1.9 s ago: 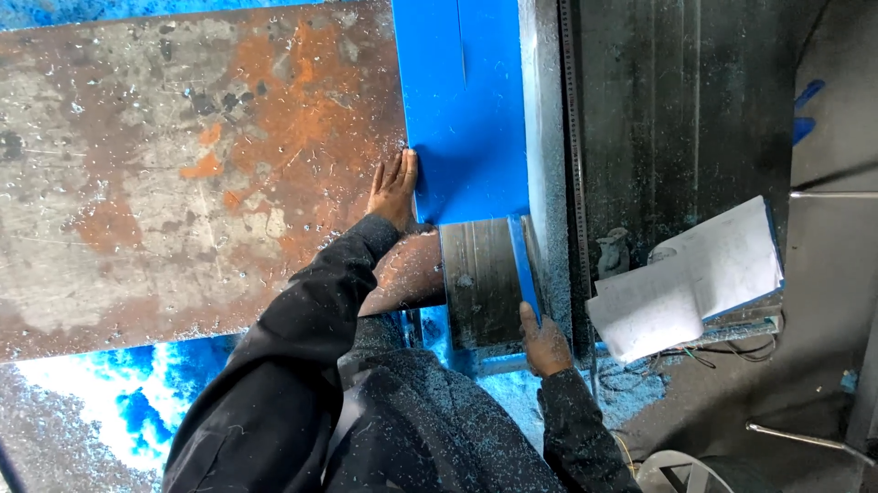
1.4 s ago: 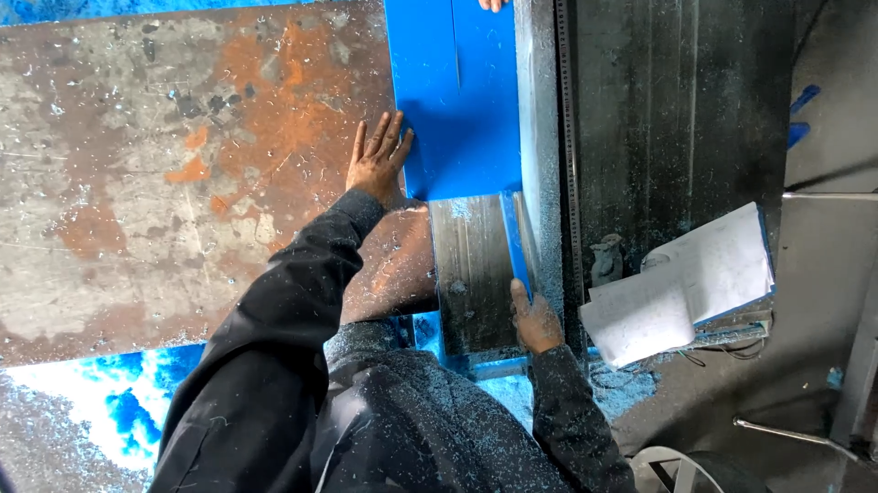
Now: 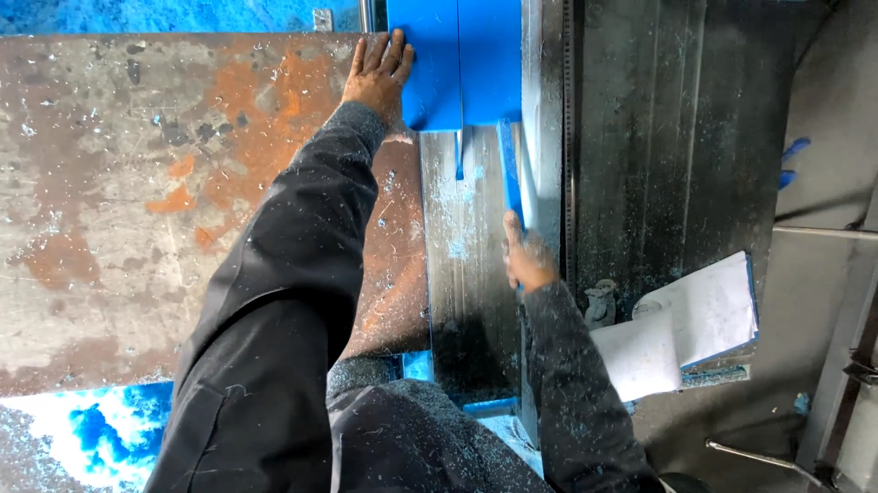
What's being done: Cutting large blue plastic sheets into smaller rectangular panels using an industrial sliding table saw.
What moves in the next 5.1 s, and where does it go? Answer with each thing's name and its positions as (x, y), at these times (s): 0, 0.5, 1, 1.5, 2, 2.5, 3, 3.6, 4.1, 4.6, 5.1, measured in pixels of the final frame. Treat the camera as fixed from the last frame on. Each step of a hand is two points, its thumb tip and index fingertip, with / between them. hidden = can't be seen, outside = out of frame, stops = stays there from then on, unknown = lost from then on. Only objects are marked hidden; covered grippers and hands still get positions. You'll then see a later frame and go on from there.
blue plastic push stick: (512, 185) (539, 178) (494, 342) (457, 397) (512, 414) (546, 451) (534, 456) (528, 467) (520, 471) (518, 473) (521, 455)
narrow blue plastic panel: (427, 62) (355, 95) (331, 327) (345, 441) outside outside (528, 492) outside outside stops
narrow blue plastic panel: (491, 60) outside hidden hidden hidden hidden hidden hidden hidden hidden hidden
rusty metal sliding table: (185, 205) (185, 220) (196, 204) (196, 204) (196, 204) (196, 204) (196, 204) (196, 204) (209, 242) (201, 164) (190, 148)
left hand: (401, 121)/(411, 44) (351, 187)/(341, 103) (384, 342)/(352, 303) (413, 321)/(326, 317) (477, 427)/(413, 389) (494, 388)/(465, 347) (495, 351)/(472, 318) (491, 347)/(467, 316) (298, 372)/(308, 351) (278, 251)/(293, 231) (453, 359)/(449, 334)
right hand: (510, 212)/(507, 250) (543, 219)/(530, 250) (492, 398)/(495, 408) (453, 453)/(463, 443) (480, 470)/(497, 460) outside/(549, 481) outside/(524, 492) outside outside outside outside

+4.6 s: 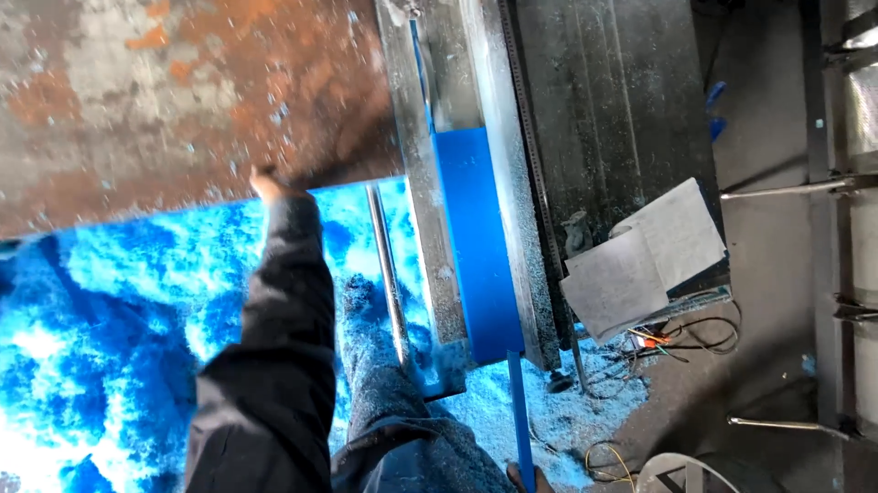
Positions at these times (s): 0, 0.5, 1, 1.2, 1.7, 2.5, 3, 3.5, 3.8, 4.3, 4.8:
blue plastic push stick: (521, 422) (519, 389) (516, 378) (516, 371) (511, 356) (507, 348) (504, 343) (499, 331) (499, 325) (496, 316) (486, 295)
narrow blue plastic panel: (480, 244) (480, 244) (469, 188) (469, 186) (462, 180) (460, 169) (459, 161) (461, 148) (467, 139) (462, 138) (445, 119)
rusty metal sliding table: (192, 89) outside stops
left hand: (261, 160)/(275, 150) (432, 248)/(426, 230) (480, 278)/(494, 241) (481, 293)/(493, 242) (478, 269)/(493, 232) (472, 266)/(490, 226) (472, 252)/(489, 221) (475, 259)/(485, 213) (477, 260)/(474, 214) (462, 275)/(437, 251) (445, 283)/(430, 264)
right hand: (507, 456)/(517, 465) (516, 432)/(516, 451) (530, 422)/(522, 447) (528, 413)/(522, 439) (523, 392)/(519, 418) (517, 386)/(515, 410) (513, 379)/(512, 405) (507, 370)/(505, 395) (506, 363)/(502, 389) (504, 355)/(496, 379) (491, 328)/(485, 357)

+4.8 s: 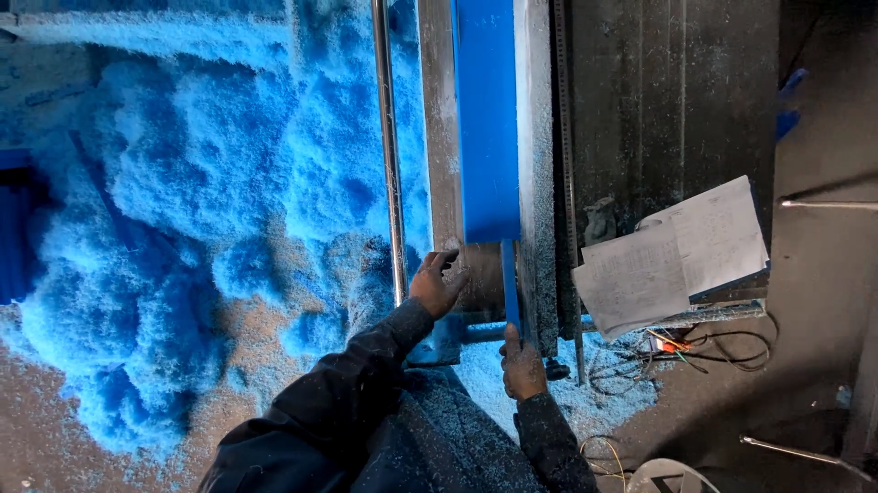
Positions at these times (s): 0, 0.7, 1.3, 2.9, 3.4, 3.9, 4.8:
blue plastic push stick: (510, 293) (512, 270) (513, 268) (511, 229) (514, 176) (506, 3) (259, 160)
narrow blue plastic panel: (487, 112) (488, 25) outside outside outside outside hidden
left hand: (469, 276)/(456, 253) (399, 18)/outside (472, 1)/outside outside outside outside (249, 205)/(250, 209)
right hand: (511, 329)/(501, 356) (509, 315)/(500, 340) (510, 310)/(499, 337) (509, 265)/(503, 294) (511, 212)/(506, 248) (511, 65)/(506, 118) (278, 218)/(293, 236)

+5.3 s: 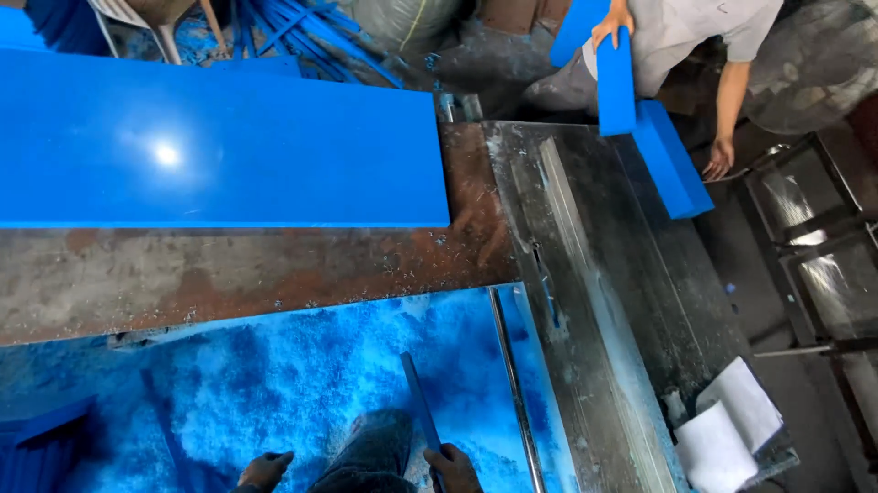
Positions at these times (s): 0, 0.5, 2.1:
blue plastic push stick: (421, 408) (408, 368) (282, 490)
large blue plastic sheet: (206, 148) (206, 148) outside
left hand: (299, 449)/(291, 457) (185, 414)/(176, 421) outside
right hand: (427, 448)/(429, 457) (412, 423)/(410, 421) unknown

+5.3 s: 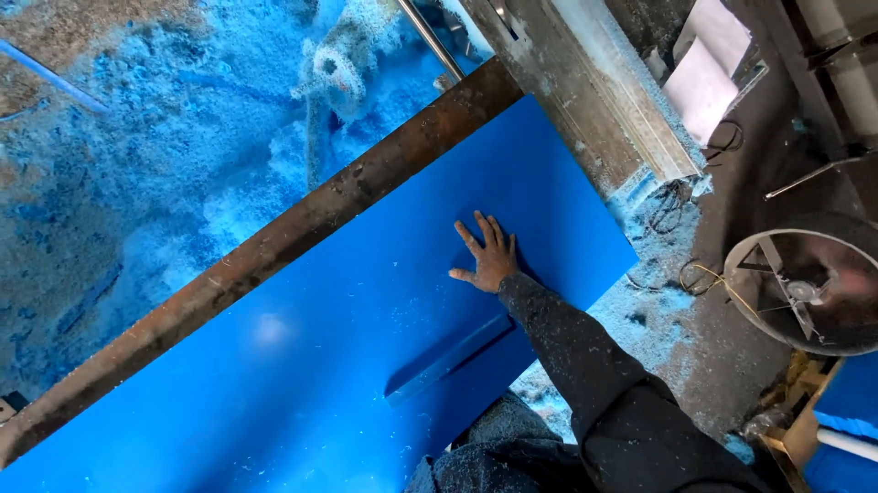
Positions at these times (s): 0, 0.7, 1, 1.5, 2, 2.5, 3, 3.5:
large blue plastic sheet: (322, 342) (367, 291) (369, 255) (386, 245) (381, 252) (360, 276) (408, 257) (408, 257)
rusty metal sliding table: hidden (316, 198) (364, 118) stops
right hand: (452, 274)/(458, 224) (535, 160)/(533, 146) (558, 35)/(544, 42) (636, 241)/(638, 258) (560, 75)/(558, 51) (620, 228)/(620, 225) (433, 188)/(386, 222) (317, 289)/(310, 338)

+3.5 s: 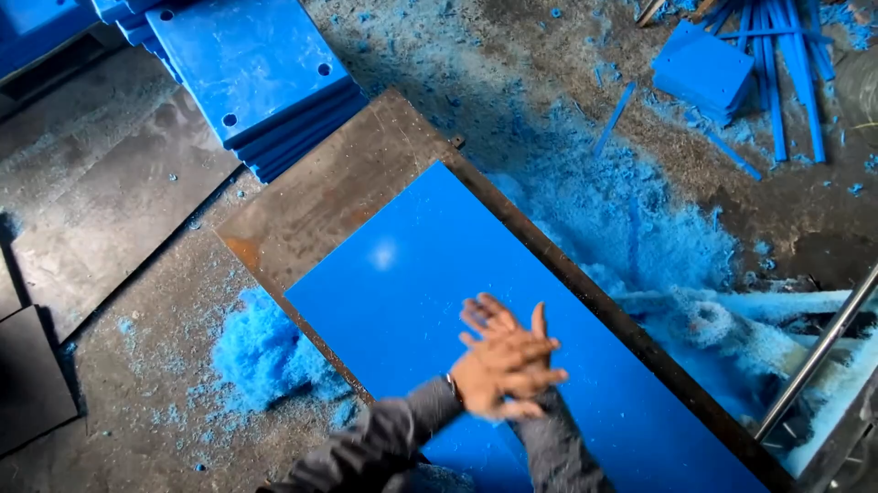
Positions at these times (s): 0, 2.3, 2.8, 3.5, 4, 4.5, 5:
large blue plastic sheet: (528, 356) (536, 334) (551, 332) (581, 374) (653, 422) (687, 431) (686, 430)
rusty metal sliding table: (336, 192) (336, 192) (336, 192) (336, 192) (451, 388) (464, 380) (462, 380)
right hand: (543, 302)/(490, 296) outside outside outside outside outside outside

